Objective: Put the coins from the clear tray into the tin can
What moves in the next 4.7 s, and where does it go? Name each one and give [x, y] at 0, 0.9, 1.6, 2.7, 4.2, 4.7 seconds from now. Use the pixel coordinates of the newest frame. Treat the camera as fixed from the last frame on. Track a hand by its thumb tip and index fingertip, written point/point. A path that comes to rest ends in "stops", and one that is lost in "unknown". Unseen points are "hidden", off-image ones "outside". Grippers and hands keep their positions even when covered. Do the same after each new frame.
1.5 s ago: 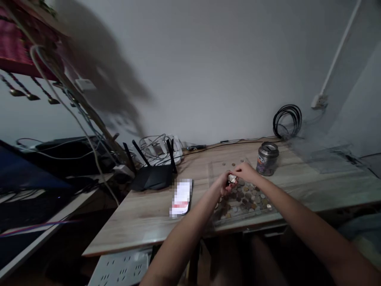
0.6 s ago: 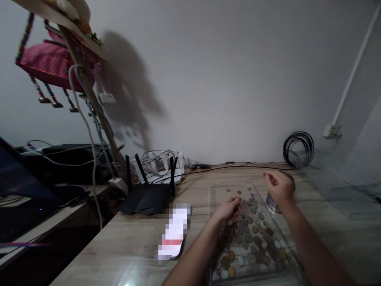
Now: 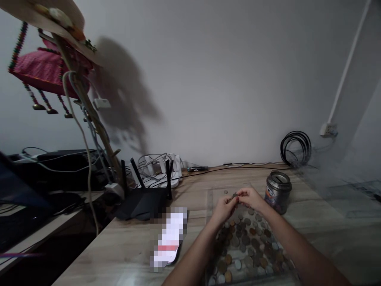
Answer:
left hand: [239, 196]/[236, 207] [239, 199]/[238, 206] [238, 203]/[238, 206] [240, 204]/[241, 205] [236, 197]/[238, 203] [235, 197]/[239, 202]

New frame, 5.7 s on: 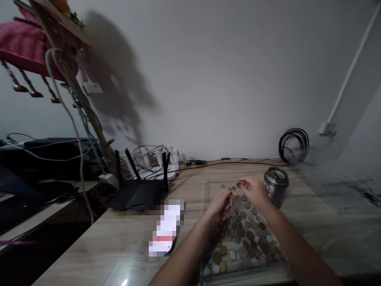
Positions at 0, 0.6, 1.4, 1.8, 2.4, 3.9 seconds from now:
left hand: [231, 187]/[235, 195] [229, 199]/[229, 193] [231, 192]/[238, 194] [227, 188]/[236, 193] [227, 187]/[237, 195] [219, 181]/[233, 182]
right hand: [244, 182]/[241, 180] [266, 171]/[264, 169] [278, 170]/[278, 171] [261, 173]/[259, 173] [230, 202]/[231, 201] unknown

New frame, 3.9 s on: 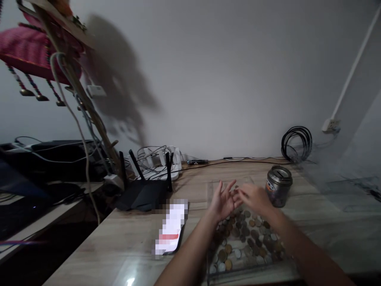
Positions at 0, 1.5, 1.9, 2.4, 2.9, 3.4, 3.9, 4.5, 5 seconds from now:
left hand: [223, 181]/[237, 181] [233, 228]/[234, 224] [236, 239]/[235, 228] [235, 228]/[232, 225] [235, 228]/[232, 226] [235, 228]/[232, 226] [235, 224]/[234, 224] [235, 223]/[235, 224] [231, 218]/[237, 218]

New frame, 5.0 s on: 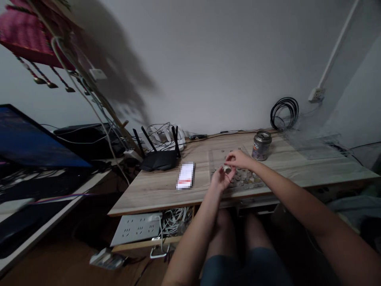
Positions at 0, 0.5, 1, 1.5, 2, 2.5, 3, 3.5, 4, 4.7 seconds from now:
handful of coins: [227, 171] [220, 175] [220, 174] [219, 174] [222, 174] [222, 172] [222, 172] [226, 173] stops
left hand: [224, 166]/[227, 165] [222, 169]/[221, 166] [218, 169]/[219, 166] [218, 169]/[219, 166] [222, 168]/[224, 167] [220, 167]/[222, 166] [221, 168]/[222, 166] [224, 168]/[227, 166] stops
right hand: [228, 164]/[229, 164] [230, 168]/[231, 165] [233, 180]/[230, 175] [234, 179]/[232, 176] [235, 165]/[234, 165] [250, 176]/[249, 175] [242, 180]/[238, 176] [230, 168]/[229, 166] [257, 182]/[253, 183] [260, 182]/[258, 186]

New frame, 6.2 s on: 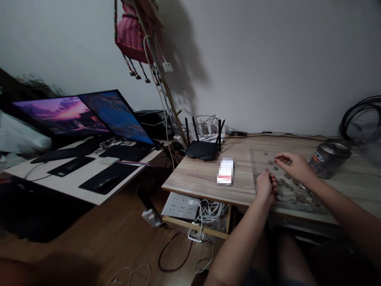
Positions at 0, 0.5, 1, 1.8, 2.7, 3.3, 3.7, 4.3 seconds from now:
left hand: [269, 168]/[273, 176] [239, 223]/[243, 239] [200, 230]/[203, 243] [229, 199]/[231, 199] [284, 177]/[287, 174] [287, 173]/[283, 171] stops
right hand: [276, 161]/[274, 161] [219, 170]/[230, 162] unknown

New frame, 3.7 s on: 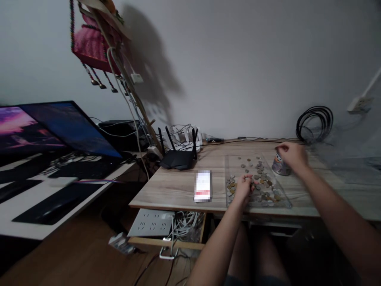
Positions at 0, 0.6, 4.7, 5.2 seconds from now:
right hand: [278, 152]/[275, 151] [282, 146]/[281, 145] [251, 179]/[249, 181] [264, 159]/[264, 161]

